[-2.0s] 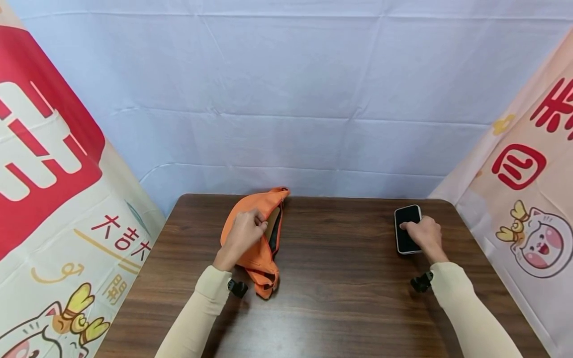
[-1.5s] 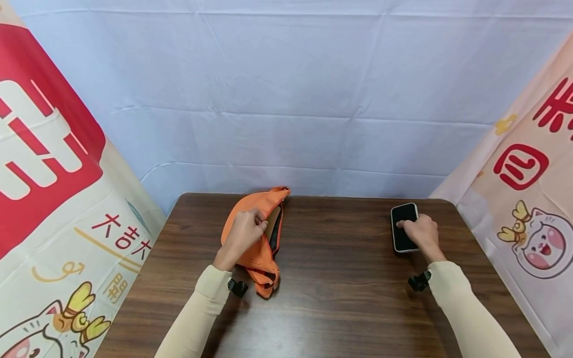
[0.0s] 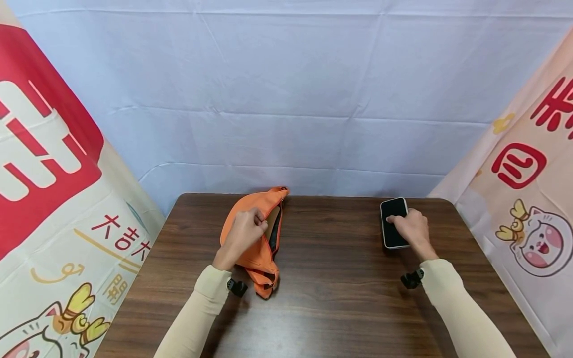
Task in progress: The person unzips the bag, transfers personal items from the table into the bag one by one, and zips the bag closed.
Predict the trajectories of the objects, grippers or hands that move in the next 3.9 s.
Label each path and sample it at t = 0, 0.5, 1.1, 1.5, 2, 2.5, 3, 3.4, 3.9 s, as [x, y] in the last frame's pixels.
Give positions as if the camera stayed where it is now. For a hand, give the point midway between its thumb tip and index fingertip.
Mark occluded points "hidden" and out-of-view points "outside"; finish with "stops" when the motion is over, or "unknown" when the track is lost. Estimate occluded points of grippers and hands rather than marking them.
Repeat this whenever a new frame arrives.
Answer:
black smartphone with white edge: [395, 223] [390, 222] [384, 221] [380, 219] [373, 218] [365, 217] [357, 216] [352, 216] [345, 216]
right hand: [401, 217] [396, 216] [390, 213] [386, 212] [380, 210] [371, 209] [363, 208] [358, 208] [351, 208]

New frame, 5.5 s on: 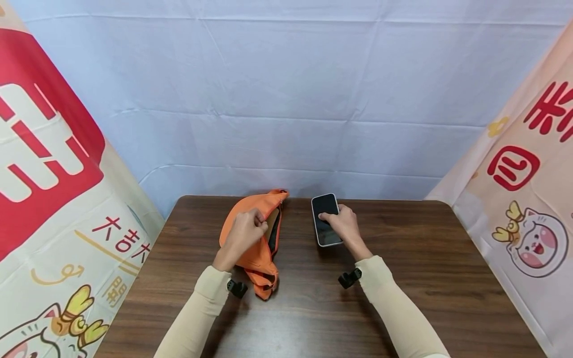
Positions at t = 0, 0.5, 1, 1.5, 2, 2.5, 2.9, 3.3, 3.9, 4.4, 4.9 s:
black smartphone with white edge: [327, 220] [322, 222] [317, 224] [315, 225] [310, 225] [304, 225] [298, 226] [293, 227] [288, 229] [284, 230] [281, 227]
right hand: [334, 211] [329, 214] [324, 215] [321, 215] [316, 216] [311, 216] [305, 217] [299, 218] [294, 220] [289, 222] [285, 221]

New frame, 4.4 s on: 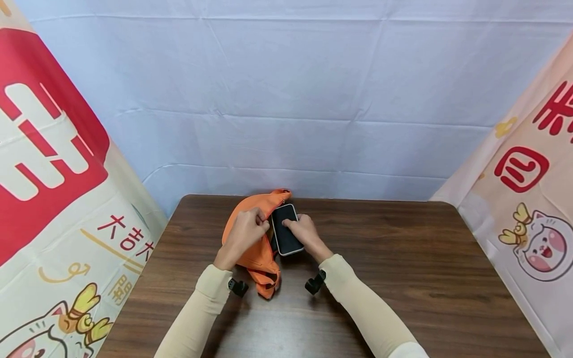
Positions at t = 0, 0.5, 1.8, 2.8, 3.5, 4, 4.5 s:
black smartphone with white edge: [287, 230] [284, 227] [278, 222] [275, 214] hidden hidden hidden
right hand: [292, 222] [288, 221] [280, 218] [278, 217] [276, 223] [281, 219] [275, 222]

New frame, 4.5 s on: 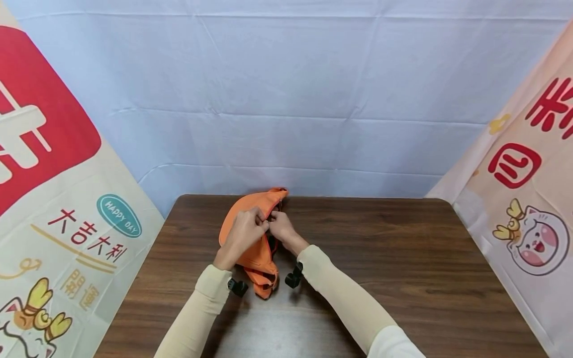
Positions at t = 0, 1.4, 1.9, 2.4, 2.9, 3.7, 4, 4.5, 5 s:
orange waist bag: [252, 239] [253, 237] [252, 238] [252, 238] [254, 235] [262, 232] [267, 228] [279, 225] [288, 223]
left hand: [272, 223] [246, 240] [236, 255] [251, 267] [257, 262] [247, 254] [248, 250] [253, 241] [260, 232]
right hand: [271, 220] [288, 201] [282, 196] [282, 199] [290, 202] [310, 208] [316, 212] [329, 218] [338, 224]

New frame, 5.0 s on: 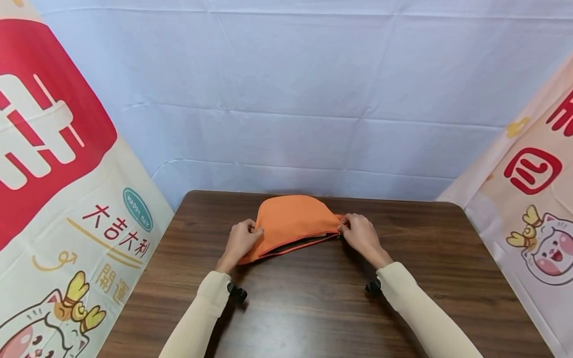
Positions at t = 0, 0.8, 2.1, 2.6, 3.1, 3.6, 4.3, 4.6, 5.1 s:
orange waist bag: [295, 222] [307, 222] stops
left hand: [267, 230] [281, 220] [308, 227] [335, 242] [345, 251] [350, 252] stops
right hand: [346, 225] [361, 239] [362, 241] stops

